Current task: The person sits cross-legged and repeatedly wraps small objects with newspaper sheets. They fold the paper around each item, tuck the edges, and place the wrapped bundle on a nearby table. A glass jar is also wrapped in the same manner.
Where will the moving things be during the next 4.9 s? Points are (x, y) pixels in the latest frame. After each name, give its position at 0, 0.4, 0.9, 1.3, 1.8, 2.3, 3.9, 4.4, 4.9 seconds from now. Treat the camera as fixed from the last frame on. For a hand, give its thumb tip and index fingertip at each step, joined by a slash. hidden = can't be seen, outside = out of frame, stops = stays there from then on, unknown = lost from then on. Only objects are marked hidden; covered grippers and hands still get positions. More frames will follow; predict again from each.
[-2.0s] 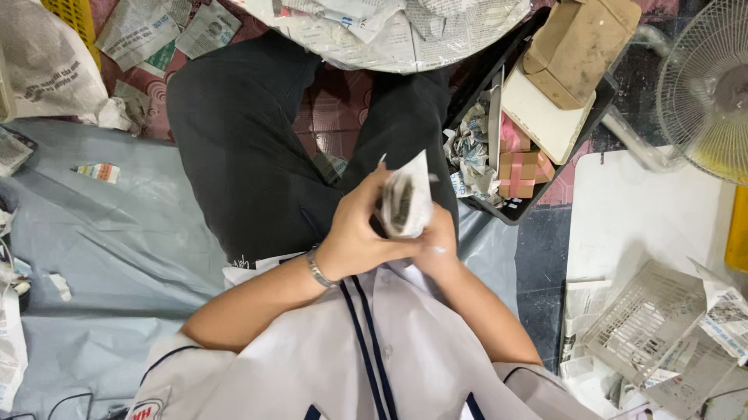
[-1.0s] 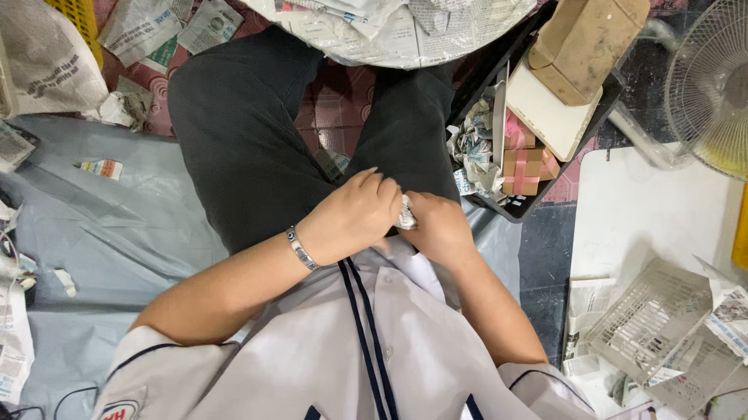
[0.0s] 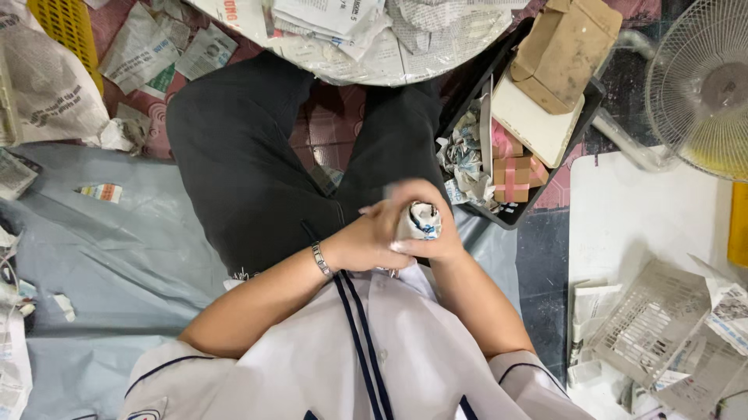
narrow newspaper-wrapped bundle: (420, 223) (416, 228) (384, 203) (385, 130) outside outside outside stops
left hand: (408, 261)/(411, 244) (406, 267)/(417, 238) (386, 231)/(383, 223) (403, 143)/(395, 128) (359, 60)/(344, 40) (343, 28)/(333, 7) (354, 17)/outside (355, 18)/outside outside
right hand: (394, 246)/(398, 184) (385, 234)/(401, 218) (388, 229)/(391, 165) (399, 138)/(396, 112) outside outside outside outside outside

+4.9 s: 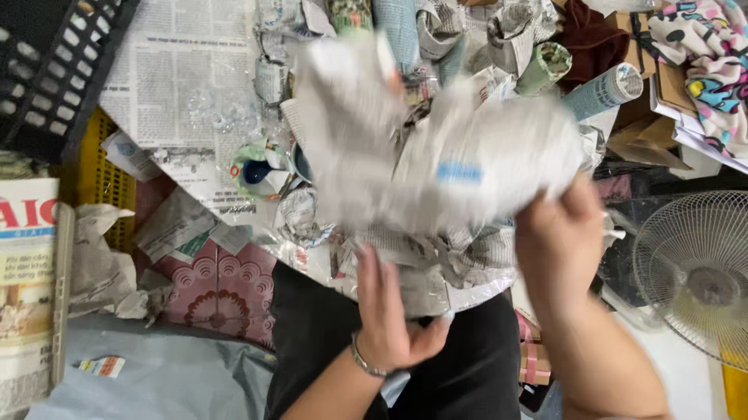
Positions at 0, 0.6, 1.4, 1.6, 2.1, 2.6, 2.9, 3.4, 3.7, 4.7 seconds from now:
crumpled cup-shaped newspaper wrapper: (467, 157) (450, 399) (461, 415) (460, 407) (449, 411) (423, 375) (417, 374) (463, 351) (490, 354) (537, 367)
left hand: (441, 323)/(387, 265) (420, 401)/(420, 318) outside/(439, 365) outside/(431, 371) outside/(427, 355) (429, 410)/(417, 332) (409, 408)/(408, 325) (420, 369)/(415, 328) (395, 358)/(405, 347) (220, 373)/(236, 350)
right hand: (538, 193)/(535, 160) (479, 415)/(491, 399) outside/(481, 415) outside/(477, 414) outside outside/(474, 343) outside/(453, 334) (465, 367)/(470, 316) (506, 371)/(486, 317) (563, 372)/(511, 312)

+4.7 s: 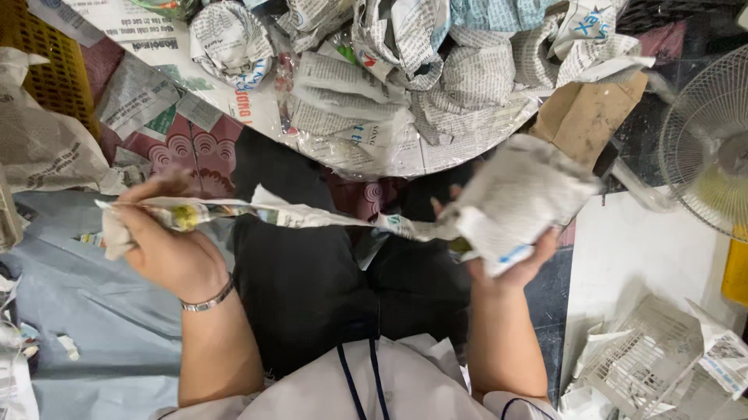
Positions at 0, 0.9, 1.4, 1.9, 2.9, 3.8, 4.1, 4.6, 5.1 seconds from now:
clear glass jar: hidden (364, 259) (367, 321) (374, 356) (405, 313) (403, 284) (408, 278) (362, 280) (303, 245)
crumpled cup-shaped newspaper wrapper: (518, 204) (432, 240) (494, 228) (425, 358) (561, 199) (452, 216) (464, 199) (480, 226) (480, 226)
newspaper sheet with blue headline: (345, 103) (345, 103) (345, 103) (345, 103) (345, 103) (345, 103) (345, 103) (345, 103) (312, 85)
left hand: (131, 204)/(156, 186) (337, 265)/(378, 192) (337, 309)/(398, 258) (354, 401)/(387, 319) (384, 297)/(429, 261) (391, 261)/(419, 257) (390, 259)/(425, 248) (348, 293)/(373, 222) (275, 251)/(302, 190)
right hand: (556, 227)/(503, 167) (477, 233)/(466, 217) (507, 239)/(519, 219) (399, 361)/(377, 335) (532, 208)/(556, 205) (451, 224)/(457, 213) (459, 215)/(476, 197) (420, 151)/(428, 124) (351, 112)/(350, 74)

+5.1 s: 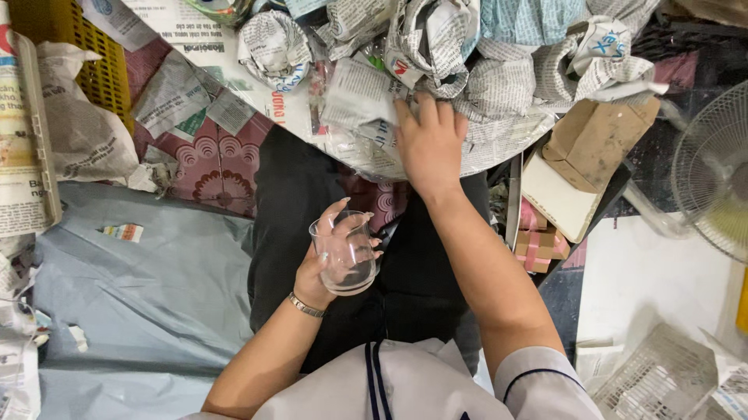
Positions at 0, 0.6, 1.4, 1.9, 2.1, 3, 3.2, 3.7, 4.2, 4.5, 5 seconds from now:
clear glass jar: (346, 252) (373, 294) (432, 306) (397, 301) (485, 348) (442, 345) (405, 346) (370, 310) (309, 297) (295, 323) (458, 290)
newspaper sheet with blue headline: (365, 105) (383, 115) (427, 230) (426, 256) (439, 245) (442, 238) (437, 254) (448, 267) (417, 250) (392, 248) (407, 248)
left hand: (323, 256)/(345, 200) (358, 318)/(377, 222) (439, 306)/(435, 249) (421, 329)/(395, 239) (484, 395)/(487, 295) (443, 388)/(460, 312) (432, 354)/(443, 286) (390, 316)/(399, 263) (321, 303)/(320, 252) (334, 339)/(287, 262) (480, 332)/(474, 254)
right hand: (395, 131)/(399, 97) (479, 161)/(465, 163) (482, 293)/(478, 303) (484, 296)/(479, 303) (480, 303)/(477, 297) (496, 252)/(483, 250) (502, 262)/(490, 261) (508, 267)/(498, 260) (512, 263)/(502, 259) (503, 275)/(496, 270) (500, 280)/(488, 275)

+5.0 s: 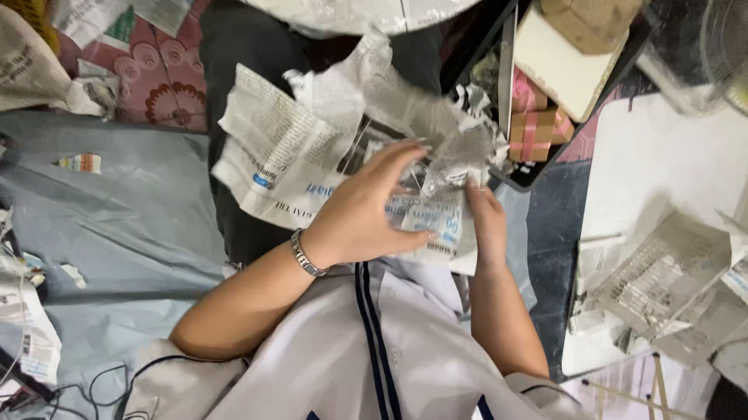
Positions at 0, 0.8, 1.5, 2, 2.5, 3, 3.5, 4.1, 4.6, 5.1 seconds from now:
clear glass jar: (403, 187) (394, 159) (388, 170) (381, 170) (373, 169) (383, 164) (392, 152) (403, 161) (400, 164) (387, 148)
newspaper sheet with blue headline: (356, 152) (348, 139) (344, 126) (345, 122) (331, 113) (335, 132) (333, 136) (343, 135) (341, 136) (346, 130)
torn newspaper scrap: hidden hidden hidden hidden hidden hidden (498, 161) (478, 138) (482, 125) (481, 124)
left hand: (431, 232)/(420, 142) (418, 187)/(383, 118) (386, 149)/(379, 123) (371, 155)/(382, 134) (396, 185)/(367, 112) (409, 183)/(376, 113) (412, 182)/(373, 112) (415, 187)/(381, 115) (410, 192)/(375, 122) (408, 180)/(379, 107)
right hand: (475, 185)/(462, 182) (462, 209)/(461, 188) (423, 208)/(438, 174) (378, 187)/(373, 146) (435, 186)/(445, 152) (449, 204)/(458, 137) (551, 187)/(544, 190) (502, 174)/(494, 167) (455, 133)/(471, 133) (470, 156)/(474, 151)

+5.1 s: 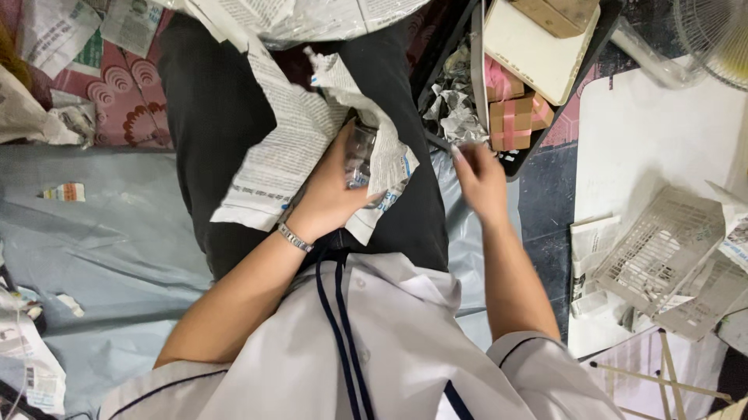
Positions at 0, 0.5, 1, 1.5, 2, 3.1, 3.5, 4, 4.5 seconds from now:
clear glass jar: (363, 155) (357, 160) (366, 181) hidden hidden hidden hidden hidden hidden
newspaper sheet with blue headline: (321, 140) (318, 144) (339, 158) (342, 149) (338, 149) (368, 167) (379, 197) (360, 215) (359, 235)
left hand: (387, 185)/(353, 115) (366, 177)/(341, 124) (386, 198)/(358, 138) (324, 154)/(367, 146) (305, 221)/(291, 160) (375, 224)/(382, 162) (370, 187)/(385, 154) (354, 228)/(346, 166) (375, 270)/(364, 192)
right hand: (453, 155)/(458, 149) (416, 169)/(414, 172) (458, 232)/(440, 201) (370, 227)/(354, 194) (367, 220)/(338, 160) (397, 203)/(390, 145) (389, 184)/(390, 144) (383, 293)/(408, 260) (347, 302)/(343, 251)

